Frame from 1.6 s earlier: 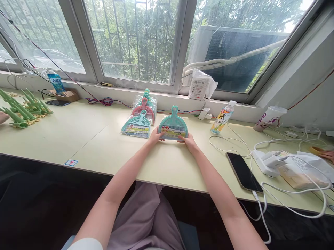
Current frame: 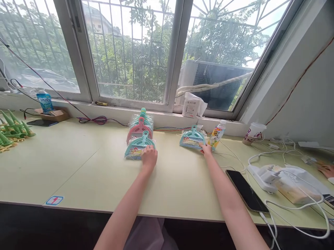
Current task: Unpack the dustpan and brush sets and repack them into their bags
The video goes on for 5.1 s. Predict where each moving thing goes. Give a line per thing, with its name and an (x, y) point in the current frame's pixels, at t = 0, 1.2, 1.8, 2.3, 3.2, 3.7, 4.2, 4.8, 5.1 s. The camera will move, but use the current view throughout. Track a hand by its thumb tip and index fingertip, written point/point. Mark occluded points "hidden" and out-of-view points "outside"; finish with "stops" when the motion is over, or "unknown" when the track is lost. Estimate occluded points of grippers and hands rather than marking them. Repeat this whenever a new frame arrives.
teal dustpan: (140, 147) (164, 154) (165, 146) (161, 141) (168, 146) (168, 148) (167, 149) (167, 155) (168, 154)
small teal hand brush: (140, 145) (164, 152) (164, 144) (161, 140) (167, 146) (167, 147) (166, 148) (167, 154) (168, 154)
clear plastic bag: (139, 149) (165, 154) (165, 148) (163, 142) (169, 148) (165, 148) (150, 147) (143, 148) (140, 148)
colorful paper label card: (137, 152) (166, 157) (167, 148) (166, 144) (173, 149) (173, 150) (172, 150) (175, 155) (176, 155)
left hand: (154, 150)/(154, 149) (157, 152)/(149, 148) (157, 147)/(150, 143) (157, 146)/(148, 141) (158, 144)/(156, 146) (151, 142)/(151, 144) (145, 141)/(146, 142) (154, 141)/(153, 144) (146, 140)/(147, 143)

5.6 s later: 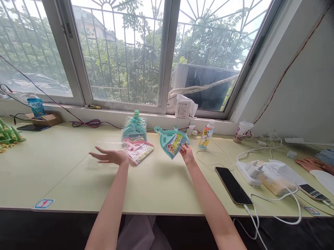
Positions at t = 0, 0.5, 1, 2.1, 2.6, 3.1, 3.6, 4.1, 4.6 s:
teal dustpan: (172, 142) (161, 147) (161, 148) (165, 155) (173, 158) (170, 160) (170, 162) (168, 160) (166, 163)
small teal hand brush: (171, 141) (161, 146) (161, 149) (164, 157) (171, 160) (169, 162) (168, 162) (167, 160) (173, 157)
colorful paper label card: (176, 144) (166, 149) (178, 145) (225, 171) stops
left hand: (115, 153)/(96, 147) (160, 150)/(156, 145) (156, 148)/(155, 147) (160, 152)/(161, 150) (147, 152)/(147, 151) (164, 152)/(164, 151) (161, 153)/(164, 151) (159, 150)/(163, 147) (157, 152)/(159, 151)
right hand: (181, 145)/(183, 142) (172, 147)/(171, 145) (174, 148)/(174, 148) (166, 149)/(167, 149) (169, 150)/(171, 151) (166, 152)/(168, 152) (167, 153)/(169, 154) (166, 150)/(168, 152) (168, 149)/(171, 154)

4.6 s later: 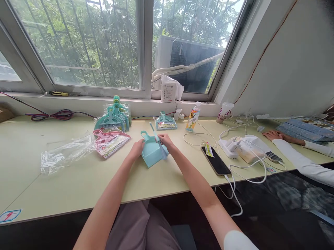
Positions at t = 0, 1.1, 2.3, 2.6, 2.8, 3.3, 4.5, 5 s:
teal dustpan: (153, 151) (145, 149) (160, 151) (159, 151) (160, 151) (159, 145) (150, 142) (148, 138)
small teal hand brush: (160, 144) (175, 148) (160, 153) (159, 153) (160, 152) (158, 147) (150, 142) (147, 138)
colorful paper label card: (208, 149) (208, 149) (208, 149) (208, 149) (208, 149) (208, 149) (178, 130) (153, 143)
left hand: (143, 141)/(145, 139) (133, 142)/(133, 144) (142, 146)/(147, 143) (141, 148)/(147, 148) (142, 149)/(147, 150) (150, 140)/(150, 135) (145, 140)/(144, 138) (143, 141)/(142, 138)
right hand: (155, 137)/(157, 142) (170, 143)/(173, 142) (152, 147)/(154, 146) (151, 147)/(152, 147) (151, 147)/(153, 148) (155, 138)/(158, 138) (174, 129)/(170, 124) (149, 150)/(138, 147)

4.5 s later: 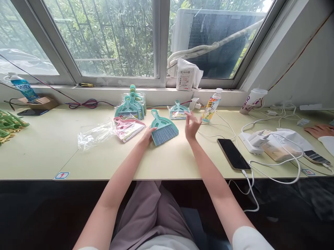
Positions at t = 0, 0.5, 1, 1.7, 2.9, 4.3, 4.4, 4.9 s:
teal dustpan: (163, 129) (161, 126) (160, 126) (161, 126) (160, 125) (161, 129) (161, 128) (169, 125)
small teal hand brush: (163, 130) (160, 125) (160, 125) (161, 125) (159, 124) (161, 127) (161, 127) (169, 124)
clear plastic bag: (96, 135) (96, 135) (96, 135) (96, 135) (96, 135) (98, 136) (100, 137) (130, 128)
colorful paper label card: (193, 117) (166, 130) (166, 129) (161, 132) (162, 129) (164, 131) (164, 130) (171, 128)
left hand: (158, 128)/(158, 125) (157, 128)/(155, 126) (158, 128)/(156, 125) (158, 129)/(156, 125) (157, 128)/(154, 122) (116, 131)/(116, 125) (115, 130)/(115, 123) (140, 132)/(144, 126)
right hand: (188, 117)/(184, 112) (162, 137)/(152, 133) (164, 134)/(156, 128) (169, 132)/(165, 128) (165, 130)/(168, 126) (167, 130)/(169, 127) (167, 131)/(170, 127) (173, 129)/(176, 126)

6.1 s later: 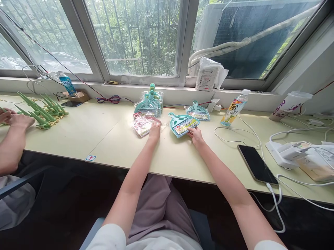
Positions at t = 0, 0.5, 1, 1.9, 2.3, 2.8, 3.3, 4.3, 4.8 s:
clear plastic bag: (150, 124) (149, 125) (150, 122) (162, 110) (174, 114) (180, 114) (182, 116) stops
left hand: (156, 129)/(161, 127) (156, 130)/(159, 124) (155, 126)/(162, 121) (160, 116)/(157, 113) (171, 122)/(173, 121) (176, 126)/(180, 124) (179, 129)/(180, 123) (178, 130)/(179, 123) (177, 129)/(177, 122)
right hand: (188, 128)/(190, 125) (185, 128)/(186, 124) (186, 129)/(187, 125) (185, 126)/(186, 124) (183, 127)/(185, 124) (185, 125)/(188, 122) (186, 125)/(189, 123) (193, 122)/(192, 124) (192, 121)/(189, 122)

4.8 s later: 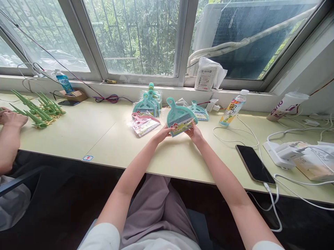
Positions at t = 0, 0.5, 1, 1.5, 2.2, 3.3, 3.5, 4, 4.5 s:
teal dustpan: (181, 119) (180, 119) (183, 117) (181, 119) (172, 121) (177, 123) (179, 122) (180, 117) (178, 119)
small teal hand brush: (180, 118) (179, 119) (183, 117) (180, 118) (172, 120) (177, 121) (179, 121) stops
clear plastic bag: (181, 116) (180, 118) (183, 117) (181, 119) (172, 123) (177, 124) (179, 123) (180, 119) (178, 120)
colorful paper label card: (183, 126) (182, 126) (185, 124) (181, 125) (173, 126) (177, 130) (179, 128) (178, 125) (177, 126)
left hand: (176, 129)/(175, 121) (176, 128)/(176, 123) (176, 124)/(179, 123) (175, 129)/(173, 120) (165, 123)/(168, 123) (171, 129)/(172, 124) (172, 125)/(173, 120) (170, 123)/(170, 120) (168, 124)/(167, 126)
right hand: (190, 120)/(188, 122) (182, 127)/(185, 124) (185, 125)/(188, 122) (184, 127)/(185, 124) (188, 133)/(182, 123) (187, 127)/(189, 123) (188, 128)/(188, 126) (187, 126)/(190, 124) (183, 128)/(187, 124)

